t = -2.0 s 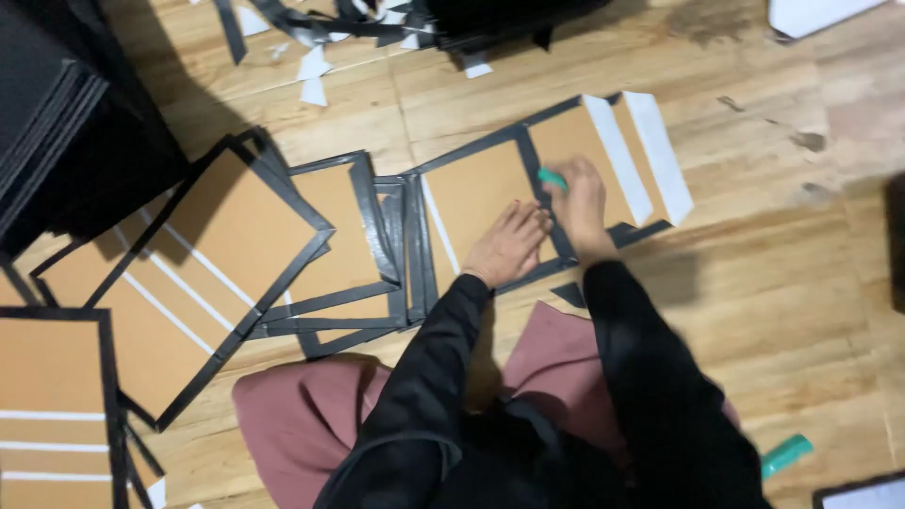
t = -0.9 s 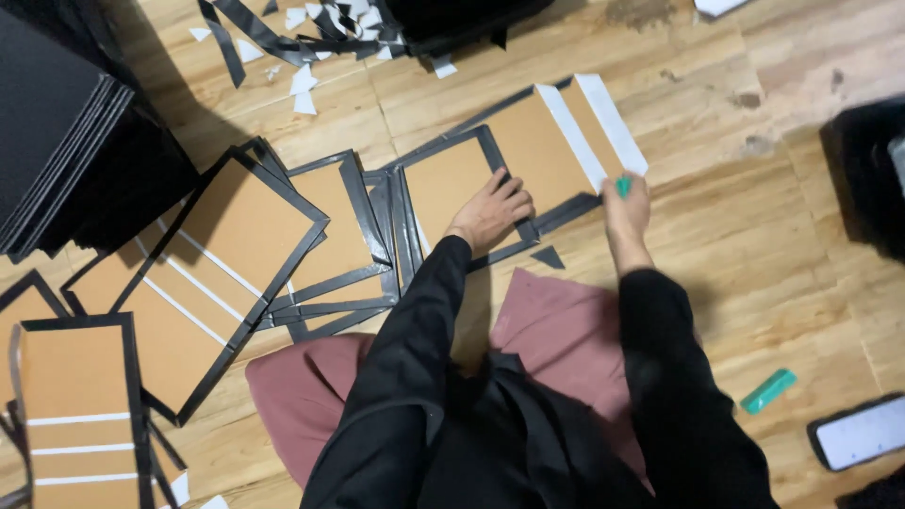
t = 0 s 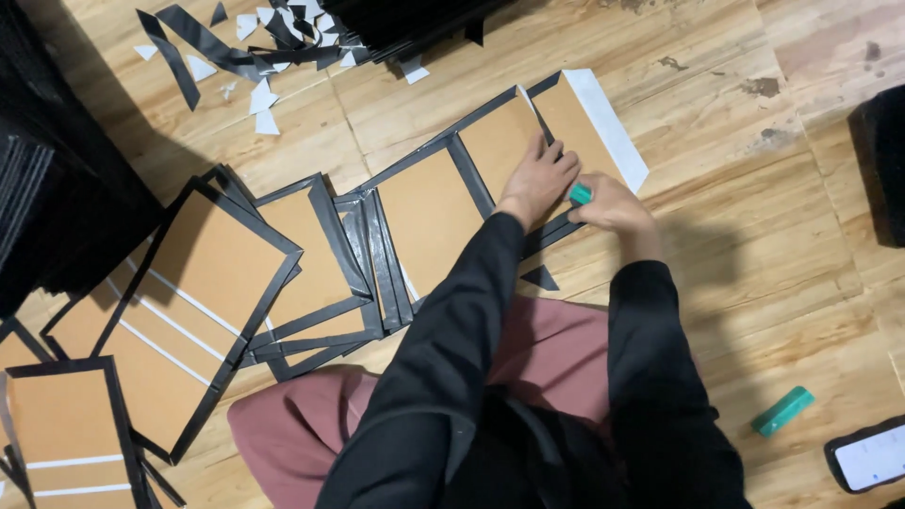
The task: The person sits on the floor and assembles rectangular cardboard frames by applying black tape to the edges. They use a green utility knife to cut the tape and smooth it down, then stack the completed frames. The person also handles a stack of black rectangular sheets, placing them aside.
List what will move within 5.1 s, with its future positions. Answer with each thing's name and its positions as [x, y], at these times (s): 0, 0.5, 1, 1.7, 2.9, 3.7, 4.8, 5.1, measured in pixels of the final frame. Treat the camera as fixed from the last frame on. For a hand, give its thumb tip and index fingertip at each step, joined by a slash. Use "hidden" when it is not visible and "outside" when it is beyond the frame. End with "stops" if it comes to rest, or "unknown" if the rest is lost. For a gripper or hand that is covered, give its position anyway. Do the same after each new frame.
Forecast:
green utility knife: [580, 194] [547, 153] [547, 162] [675, 168] [626, 189] [602, 248] [686, 287] [686, 287]
black-edged cardboard frame: [573, 130] [573, 130] [573, 130] [573, 130] [522, 178] [526, 186] [545, 200] [545, 200]
black-edged cardboard frame: [502, 148] [488, 154] [492, 152] [480, 174] [490, 193] stops
left hand: [558, 181]/[575, 164] [532, 212]/[542, 184] [525, 205]/[527, 193] [501, 230]/[500, 219] [568, 227]/[588, 191] [570, 227]/[570, 213] [327, 387]/[318, 375] [171, 400]/[138, 390]
right hand: [568, 217]/[571, 201] [539, 161]/[540, 142] [541, 171]/[546, 156] [660, 165]/[677, 153] [637, 190]/[626, 181] [603, 254]/[605, 246] [462, 271]/[467, 261] [364, 260]/[365, 256]

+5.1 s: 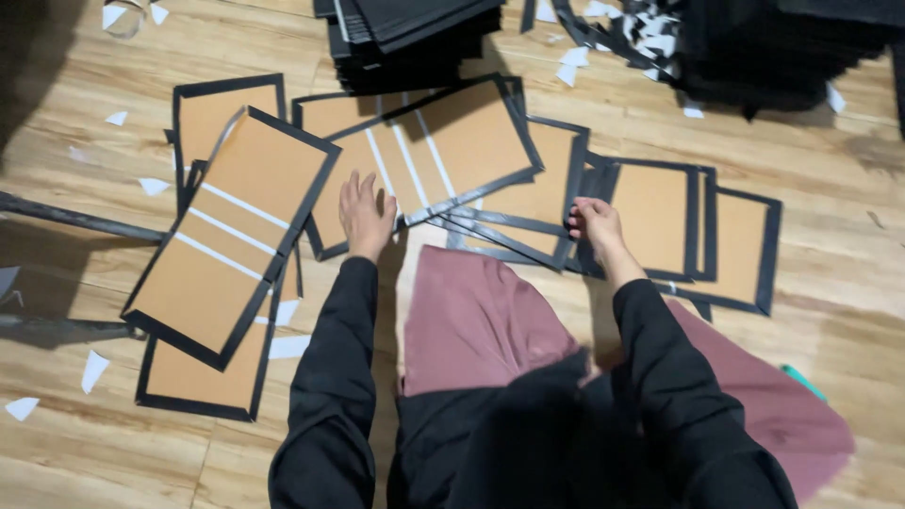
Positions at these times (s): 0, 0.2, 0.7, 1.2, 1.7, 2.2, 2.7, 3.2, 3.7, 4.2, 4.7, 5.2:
black-edged cardboard frame: [410, 163] [409, 164] [417, 159] [459, 161] [459, 158] [463, 152] [478, 158] [650, 207] [597, 194] [610, 176] [575, 217] hidden
stack of black-edged cardboard frames: [530, 198] [530, 198] [530, 198] [530, 198] [530, 198] [503, 230] [515, 232] [617, 221] [593, 205] [606, 189] [579, 192] [526, 288]
left hand: [393, 199]/[373, 177] [382, 207]/[358, 181] [384, 203]/[363, 171] [409, 184]/[405, 153] [409, 179]/[407, 152] [389, 164]/[365, 134] [406, 168]/[378, 136] [493, 171]/[457, 166] [490, 156]/[450, 160] [492, 154]/[470, 149] [468, 170]/[431, 115] [546, 237]/[501, 254]
right hand: [580, 203]/[575, 202] [548, 159]/[554, 153] [527, 133]/[547, 129] [560, 170]/[598, 196] [570, 175]/[616, 198] [584, 165]/[624, 199] [588, 178]/[608, 181] [769, 222]/[778, 241] [712, 196]/[733, 212] [734, 224]/[768, 205] [705, 259]/[729, 225] [655, 383]/[647, 356]

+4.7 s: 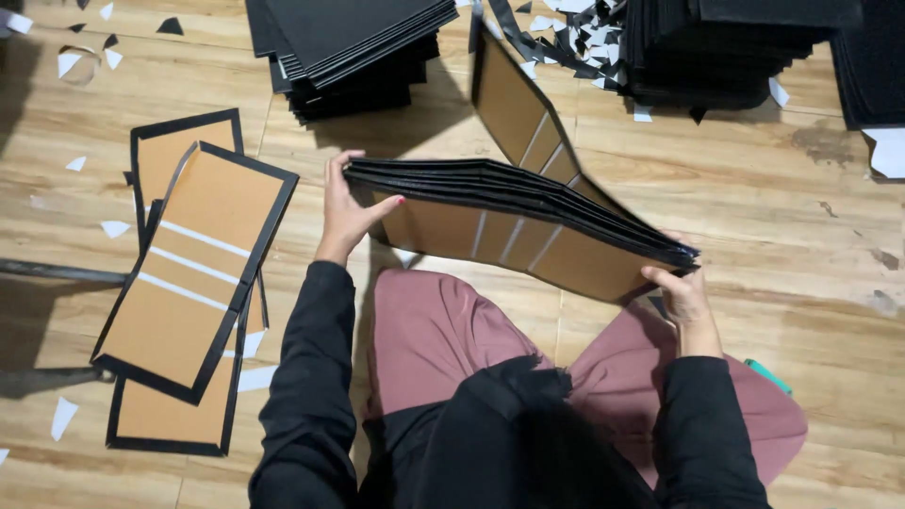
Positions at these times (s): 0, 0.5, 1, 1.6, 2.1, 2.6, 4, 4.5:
black-edged cardboard frame: hidden hidden [488, 319] [353, 93] outside outside outside outside
stack of black-edged cardboard frames: [516, 212] [467, 313] [480, 325] [349, 103] outside outside outside outside
left hand: [400, 201]/[358, 152] [465, 267]/[440, 280] [446, 303]/[421, 289] [244, 131]/[174, 69] outside [311, 28]/[266, 6] [311, 67]/[283, 64] [458, 191]/[456, 194]
right hand: [643, 269]/[663, 234] [595, 398]/[582, 372] [600, 394]/[594, 335] [530, 138]/[535, 106] outside outside [450, 57]/[478, 41] [765, 302]/[766, 304]

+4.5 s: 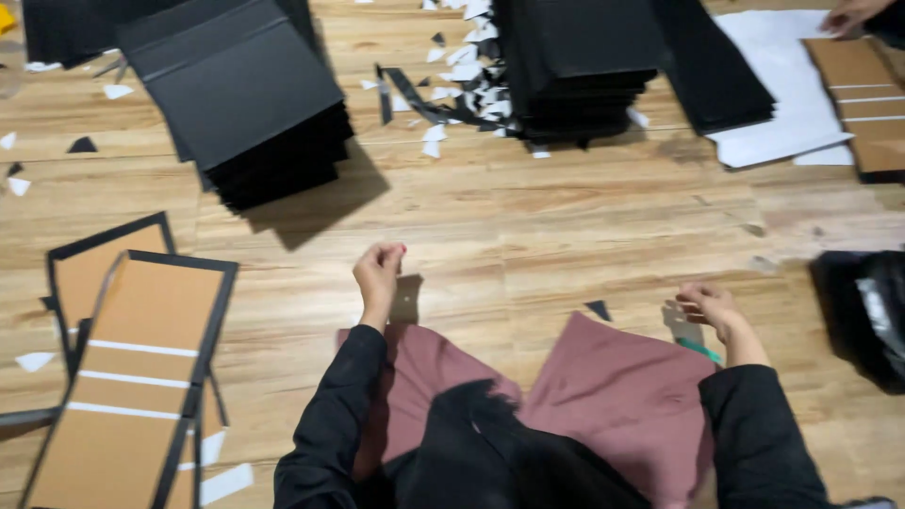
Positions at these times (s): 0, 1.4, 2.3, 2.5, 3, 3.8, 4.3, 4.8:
black-edged cardboard frame: [226, 64] hidden [244, 70] [245, 78] [482, 153] [607, 253] [521, 282] [529, 307]
black-edged cardboard frame: hidden hidden hidden hidden [308, 102] [308, 102] [308, 102] [274, 101]
left hand: [401, 248]/[400, 251] [461, 330]/[431, 335] [275, 165]/[252, 116] [247, 142]/[257, 141] [477, 241]/[487, 235] [476, 224]/[463, 230] [373, 235]/[330, 186] [295, 162]/[258, 110]
right hand: [680, 288]/[682, 289] [640, 350]/[664, 352] [621, 326]/[622, 315] [618, 325]/[618, 314] [624, 301]/[636, 284] [695, 272]/[711, 260] [610, 293]/[629, 274] [610, 293]/[622, 278]

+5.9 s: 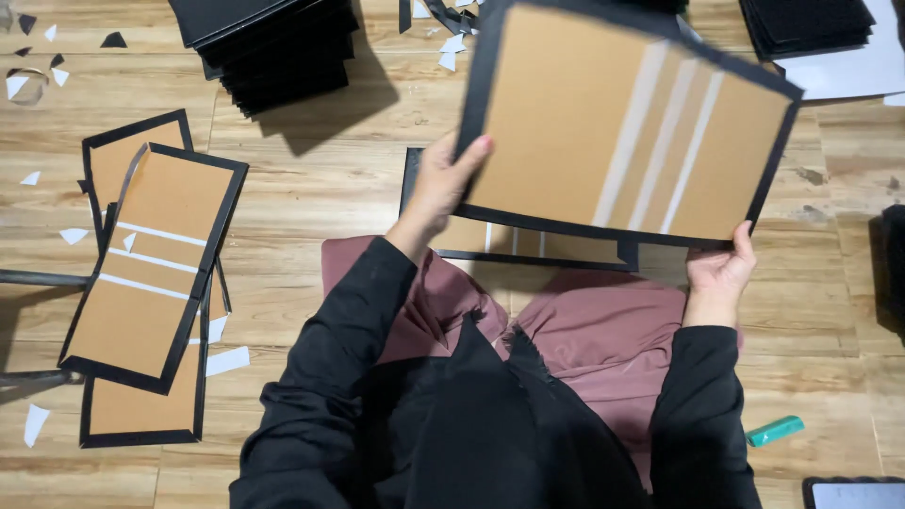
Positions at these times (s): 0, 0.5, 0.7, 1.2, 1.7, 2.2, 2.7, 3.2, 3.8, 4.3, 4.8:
black-edged cardboard frame: [516, 243] [516, 243] [516, 243] [520, 263] [537, 168] [512, 250] [542, 182] [520, 238] [513, 252] [509, 196] [590, 192]
black-edged cardboard frame: [651, 134] [527, 207] [522, 205] [518, 203] [533, 156] [512, 246] [542, 178] [520, 242] [513, 264] [503, 198] [478, 184]
left hand: [488, 135]/[489, 130] [411, 213]/[412, 212] [408, 218]/[403, 207] [405, 209]/[408, 210] [368, 170]/[374, 164] [401, 217]/[398, 194] [409, 217]/[398, 208] [406, 225]/[399, 214] [417, 221]/[406, 218] [373, 181]/[370, 183] [407, 196]/[389, 176]
right hand: [750, 214]/[735, 206] [637, 255]/[656, 251] [630, 253]/[649, 245] [638, 237]/[647, 237] [657, 218]/[671, 203] [631, 231]/[634, 230] [649, 224]/[668, 213] [620, 269]/[640, 256] [621, 250]/[635, 244] [661, 218]/[667, 211] [790, 273]/[800, 266]

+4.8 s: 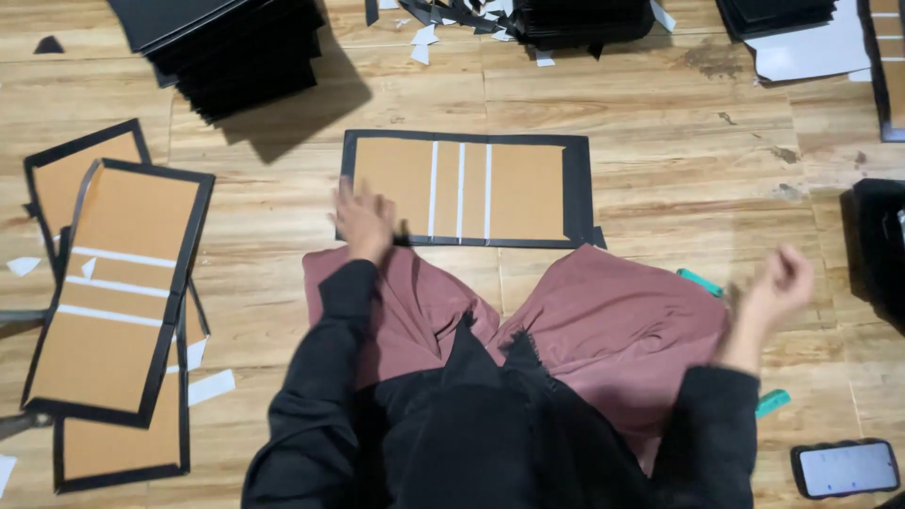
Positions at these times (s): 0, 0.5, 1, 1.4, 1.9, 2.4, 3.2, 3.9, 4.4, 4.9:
green utility knife: [771, 403] [777, 390] [794, 303] [609, 197] [595, 200] [534, 203] [516, 224] [507, 228] stops
black-edged cardboard frame: [461, 189] [451, 182] [442, 184] [430, 188] [431, 186] [372, 177] [370, 179] [379, 184] stops
left hand: [387, 201]/[366, 182] [463, 227]/[455, 187] [440, 232]/[443, 200] [443, 217]/[430, 188] [488, 245]/[498, 199] [485, 249]/[490, 197] [484, 250]/[487, 203] [492, 253]/[496, 207] stops
right hand: [773, 258]/[783, 251] [740, 382]/[768, 389] [787, 300]/[821, 296] [603, 208]/[618, 181] [591, 210]/[597, 200] [533, 216]/[532, 200] [506, 230]/[515, 220] [490, 233]/[495, 225] stops

